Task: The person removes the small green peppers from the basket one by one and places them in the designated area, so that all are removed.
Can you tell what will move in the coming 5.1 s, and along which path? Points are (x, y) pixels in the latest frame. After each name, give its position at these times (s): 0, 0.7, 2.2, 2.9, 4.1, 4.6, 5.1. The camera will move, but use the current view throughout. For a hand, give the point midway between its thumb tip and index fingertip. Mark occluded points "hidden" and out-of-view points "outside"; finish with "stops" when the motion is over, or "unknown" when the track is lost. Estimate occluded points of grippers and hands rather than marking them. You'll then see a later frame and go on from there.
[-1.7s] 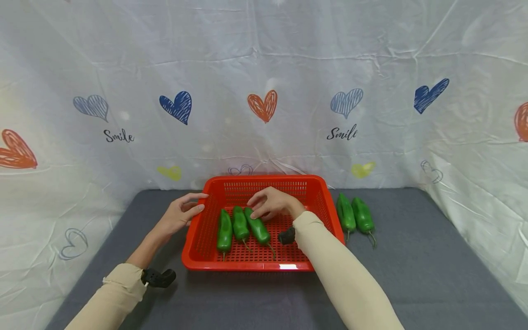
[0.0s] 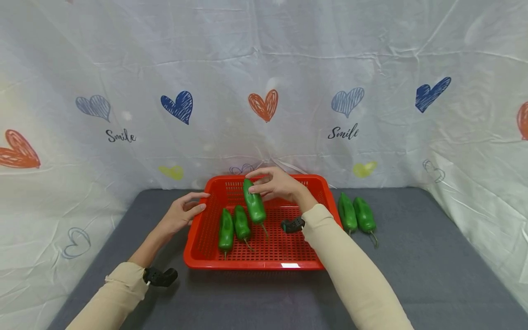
green pepper: (254, 203) (260, 190) (311, 184) (342, 186) (379, 203) (383, 210) (382, 214)
right hand: (246, 185) (252, 171) (306, 165) (337, 167) (375, 185) (380, 193) (378, 197)

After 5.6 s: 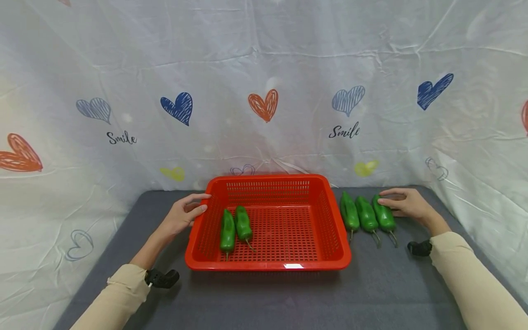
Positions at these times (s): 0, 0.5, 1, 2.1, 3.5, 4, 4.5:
right hand: (379, 198) (383, 196) (386, 187) (345, 179) (286, 168) (261, 177) (243, 191)

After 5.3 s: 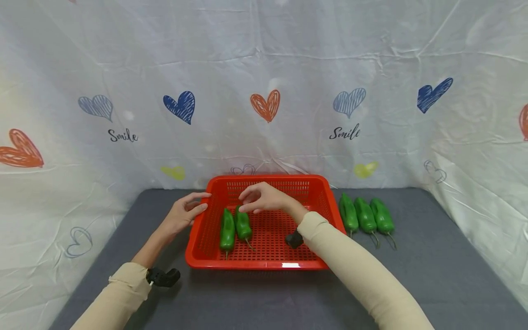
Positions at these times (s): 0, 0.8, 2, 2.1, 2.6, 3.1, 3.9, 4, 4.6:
green pepper: (243, 224) (248, 223) (247, 222) (247, 222) (248, 223) (249, 223) (248, 213) (250, 211) (256, 200)
right hand: (239, 206) (242, 209) (238, 213) (238, 213) (240, 212) (240, 212) (240, 201) (242, 200) (249, 189)

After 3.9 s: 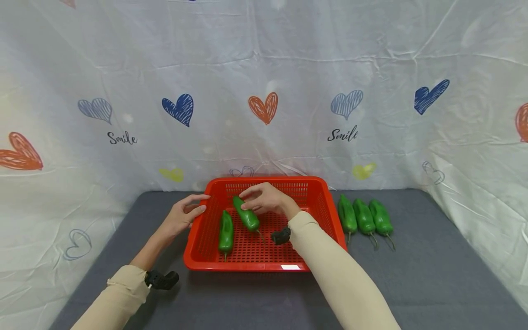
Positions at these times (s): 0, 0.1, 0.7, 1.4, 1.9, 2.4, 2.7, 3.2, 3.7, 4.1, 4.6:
green pepper: (247, 214) (248, 213) (254, 202) (264, 196) (278, 192) (292, 191) (303, 191) (324, 191) (345, 192) (362, 199) (382, 204)
right hand: (239, 203) (240, 201) (247, 191) (257, 182) (271, 179) (285, 177) (296, 177) (318, 178) (339, 179) (356, 185) (379, 191)

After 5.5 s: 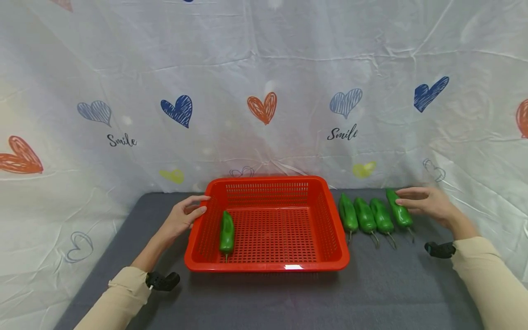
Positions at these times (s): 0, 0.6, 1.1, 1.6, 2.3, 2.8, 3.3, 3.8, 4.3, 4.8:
right hand: (398, 198) (395, 203) (399, 201) (390, 188) (361, 183) (340, 179) (315, 176) (300, 168) (282, 164) (262, 168)

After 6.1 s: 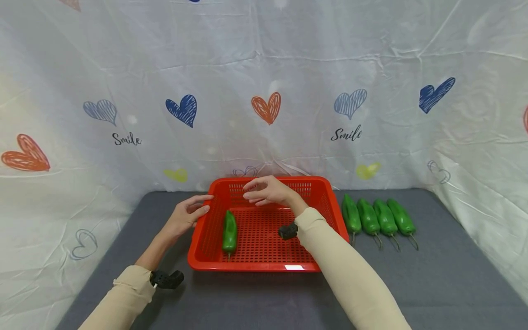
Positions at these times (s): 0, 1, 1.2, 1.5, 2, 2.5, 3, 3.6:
green pepper: (230, 233) (230, 233) (230, 233) (229, 232) (229, 232) (230, 227) (236, 221) (245, 215)
right hand: (244, 193) (230, 213) (227, 214) (223, 216) (225, 215) (226, 209) (234, 202) (242, 195)

